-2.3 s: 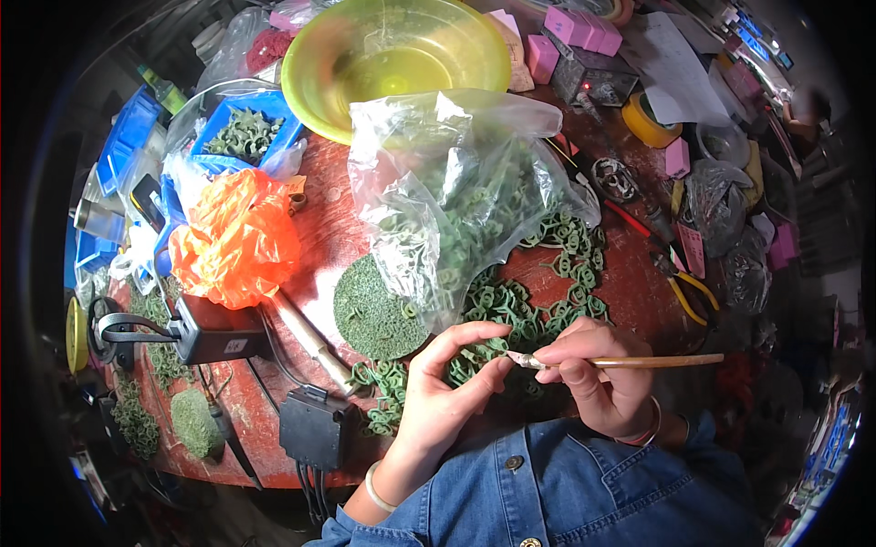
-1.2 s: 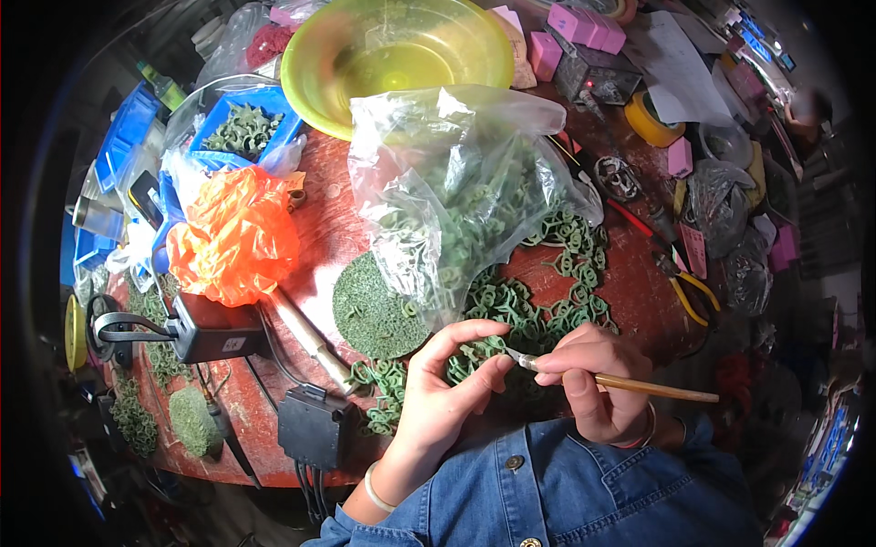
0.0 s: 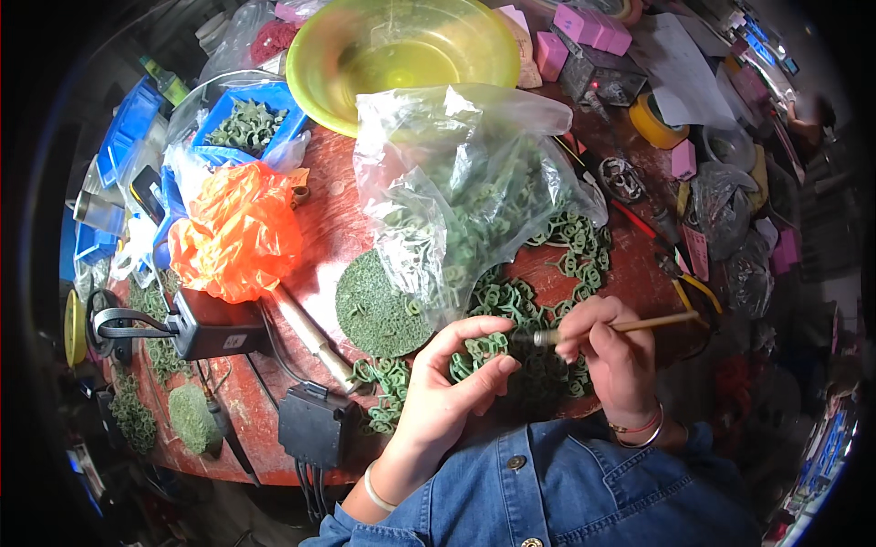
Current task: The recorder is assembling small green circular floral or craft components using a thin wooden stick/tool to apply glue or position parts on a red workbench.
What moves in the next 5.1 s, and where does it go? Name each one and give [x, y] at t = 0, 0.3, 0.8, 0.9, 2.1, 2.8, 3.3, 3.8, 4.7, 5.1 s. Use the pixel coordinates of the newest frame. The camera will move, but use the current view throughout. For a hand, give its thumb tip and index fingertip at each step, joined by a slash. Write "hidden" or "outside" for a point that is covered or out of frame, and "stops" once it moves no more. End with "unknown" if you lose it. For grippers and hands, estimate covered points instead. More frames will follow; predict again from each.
wooden-handled craft knife: [610, 328] [619, 346] [608, 355] [616, 337] [551, 298] [565, 326] [596, 333] [614, 352] [611, 341] [627, 327]
green wax ring cluster: [487, 347] [488, 346] [490, 348] [487, 351] [465, 348] [464, 355] [457, 353] [457, 353] [462, 359] [434, 367]
green wax ring cluster: hidden hidden hidden hidden hidden [517, 326] [481, 336] [485, 339] [492, 344] [451, 355]
left hand: [507, 364]/[500, 323] [507, 366]/[498, 322] [513, 370]/[504, 330] [513, 370]/[503, 330] [482, 354]/[483, 319] [499, 349]/[485, 336] [479, 342]/[479, 332] [479, 351]/[481, 335] [507, 364]/[489, 326] [454, 370]/[439, 343]
right hand: [588, 322]/[562, 323] [595, 342]/[570, 341] [577, 354]/[556, 352] [589, 331]/[567, 328] [535, 302]/[540, 284] [533, 332]/[547, 306] [550, 329]/[554, 301] [592, 350]/[563, 345] [582, 342]/[564, 341] [589, 311]/[575, 306]

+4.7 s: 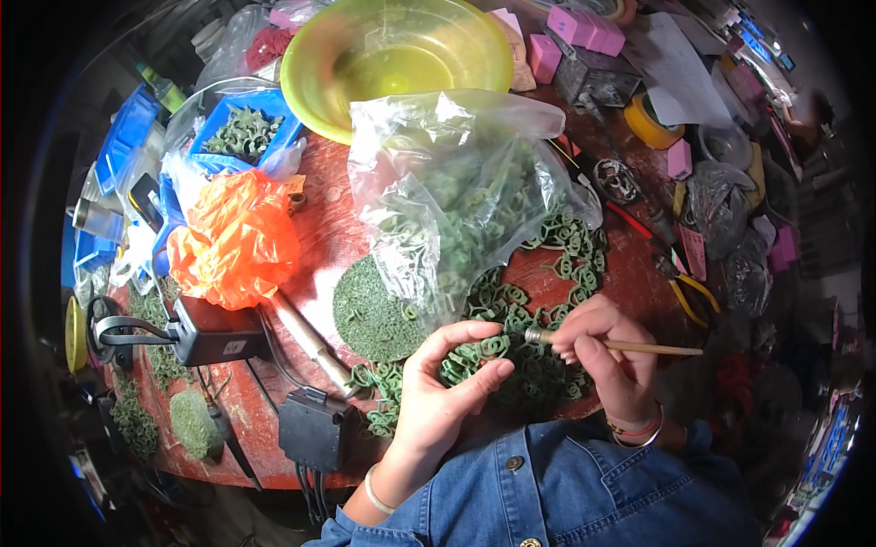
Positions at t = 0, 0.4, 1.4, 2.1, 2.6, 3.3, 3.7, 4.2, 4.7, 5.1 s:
wooden-handled craft knife: [608, 343] [624, 329] [562, 320] [580, 325] [577, 331] [566, 350] [577, 338] [587, 330] [579, 327] [573, 335]
green wax ring cluster: [460, 362] [432, 370] hidden hidden hidden hidden hidden hidden hidden hidden
green wax ring cluster: [490, 347] [449, 358] hidden hidden hidden hidden hidden hidden hidden hidden
green wax ring cluster: hidden hidden [520, 318] [529, 323] [532, 329] [517, 337] [523, 337] [523, 332] [522, 331] [514, 350]
left hand: [505, 367]/[487, 329] [452, 373]/[437, 346] [489, 354]/[489, 331] [495, 332]/[499, 313] [508, 345]/[512, 321] [516, 350]/[526, 322] [503, 343]/[511, 321] [503, 351]/[513, 317] [512, 354]/[514, 316] [521, 366]/[512, 348]
right hand: [579, 345]/[561, 344] [586, 314]/[572, 308] [558, 334]/[548, 312] [540, 333]/[550, 305] [537, 339]/[547, 315] [534, 357]/[539, 336] [537, 352]/[548, 320] [553, 335]/[556, 306] [553, 332]/[557, 302] [539, 351]/[544, 317]

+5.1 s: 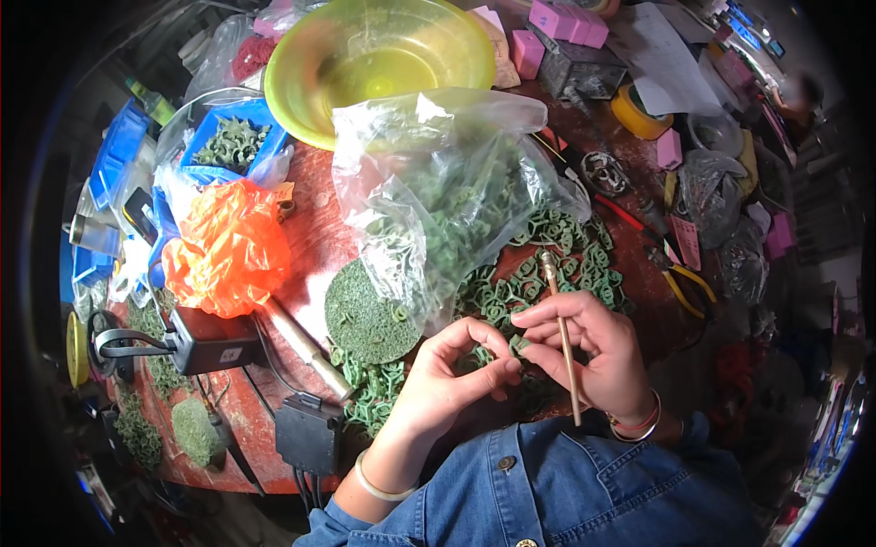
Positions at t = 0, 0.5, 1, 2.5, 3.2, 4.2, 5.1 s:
wooden-handled craft knife: [563, 331] [596, 335] [609, 363] [611, 357] [601, 302] [534, 352] [558, 334]
green wax ring cluster: [504, 349] [503, 333] [504, 332] [503, 332] [493, 328] hidden hidden
green wax ring cluster: hidden hidden hidden hidden hidden [477, 345] [499, 332]
left hand: [512, 364]/[502, 347] [500, 354]/[500, 309] [495, 349]/[498, 310] [506, 353]/[500, 309] [496, 347]/[501, 306] [447, 321]/[508, 298] [509, 349]/[508, 308]
right hand: [528, 349]/[533, 315] [606, 329]/[570, 301] [570, 353]/[558, 350] [576, 351]/[559, 351] [571, 277]/[560, 266] [497, 364]/[505, 346] [521, 341]/[536, 325]

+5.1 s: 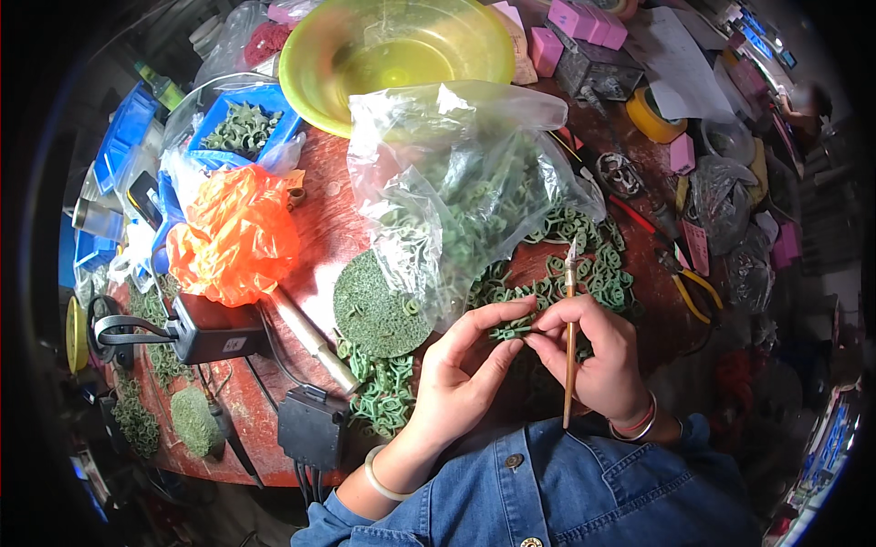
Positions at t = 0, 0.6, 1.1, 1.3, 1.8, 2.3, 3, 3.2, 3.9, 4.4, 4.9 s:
wooden-handled craft knife: [571, 334] [589, 370] [590, 383] [590, 383] [602, 371] [593, 393] [565, 341] [568, 350] [586, 352] [615, 372] [633, 340]
green wax ring cluster: [512, 330] [492, 318] [493, 321] [493, 320] [495, 321] [487, 314] [507, 330] [506, 332] [498, 334] [496, 340] [501, 344]
left hand: [521, 347]/[522, 306] [471, 313]/[500, 285] [464, 306]/[504, 287] [465, 309]/[503, 288] [467, 311]/[504, 290] [460, 306]/[498, 286] [476, 315]/[520, 295] [475, 313]/[519, 295] [502, 350]/[511, 303] [504, 352]/[505, 329] [510, 353]/[509, 335]
right hand: [534, 339]/[550, 324] [571, 379]/[556, 322] [534, 360]/[528, 348] [537, 358]/[530, 346] [551, 355]/[541, 344] [538, 370]/[528, 365] [532, 333]/[533, 317] [533, 341]/[536, 329] [542, 337]/[558, 328] [601, 369]/[567, 324] [566, 351]/[565, 335]

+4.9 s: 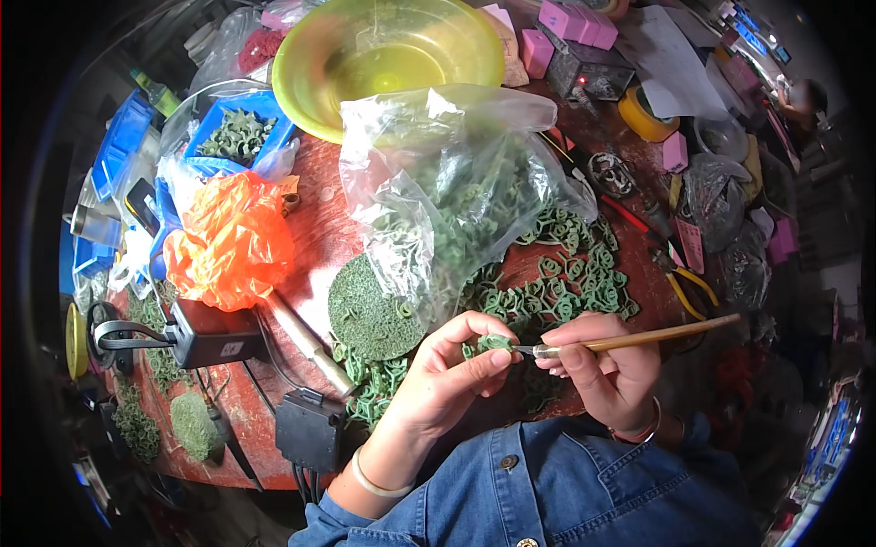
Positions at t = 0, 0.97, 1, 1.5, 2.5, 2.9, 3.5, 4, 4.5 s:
wooden-handled craft knife: [624, 339] [638, 334] [628, 328] [560, 319] [566, 350] [562, 364] [618, 356] [593, 387] [590, 380]
green wax ring cluster: [493, 345] [507, 337] [509, 337] [470, 350] [468, 342] stops
green wax ring cluster: hidden hidden hidden [524, 302] [515, 325] [506, 328] [497, 328] [488, 321] [487, 323]
left hand: [503, 353]/[501, 336] [518, 353]/[516, 324] [523, 355]/[519, 322] [512, 351]/[507, 312] [506, 345]/[497, 313] [498, 343]/[496, 314] [482, 336]/[486, 310] [471, 326]/[477, 306] [470, 327]/[479, 310]
right hand: [558, 351]/[556, 335] [577, 316]/[573, 292] [580, 304]/[574, 278] [543, 309]/[546, 290] [547, 348]/[541, 332] [542, 359]/[532, 347] [598, 343]/[564, 319] [555, 368]/[546, 353] [550, 360]/[544, 345]

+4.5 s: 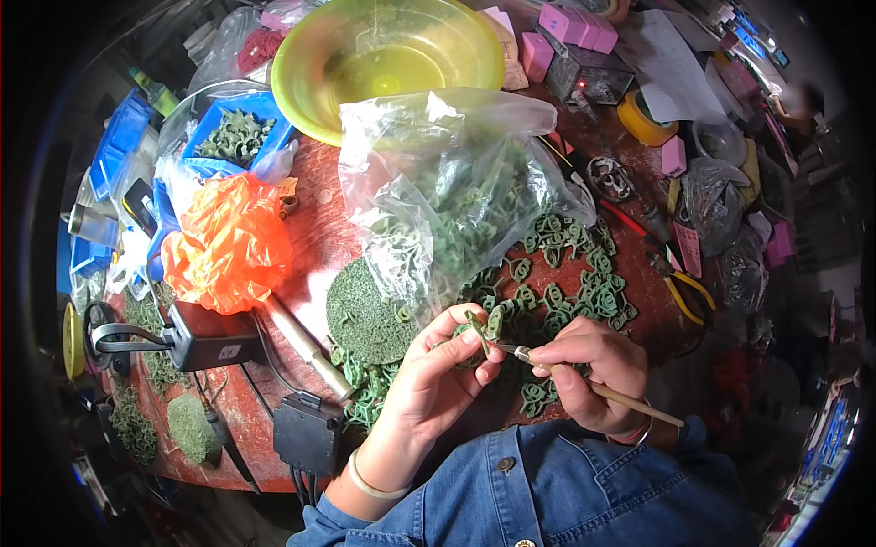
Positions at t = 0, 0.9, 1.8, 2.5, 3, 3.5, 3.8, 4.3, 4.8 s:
wooden-handled craft knife: [589, 384] [583, 386] [579, 342] [591, 333] [585, 336] [601, 356] [614, 367] [610, 377] [596, 389]
green wax ring cluster: [463, 342] [461, 342] [471, 351] [462, 350] [472, 359] [466, 353] stops
green wax ring cluster: [486, 327] [484, 327] [513, 344] [516, 340] [512, 345] [497, 334] [496, 336] [492, 335] [490, 340]
left hand: [469, 331]/[478, 314] [468, 333]/[479, 311] [508, 357]/[497, 332] [497, 344]/[491, 330] [519, 360]/[509, 346] [512, 358]/[501, 312] [509, 353]/[503, 315] stops
right hand: [549, 364]/[543, 349] [541, 366]/[541, 354] [532, 347]/[531, 320] [551, 335]/[551, 311] [538, 346]/[538, 322] [570, 354]/[563, 326] [561, 362]/[555, 350] [544, 371]/[557, 345] [533, 380]/[545, 349]

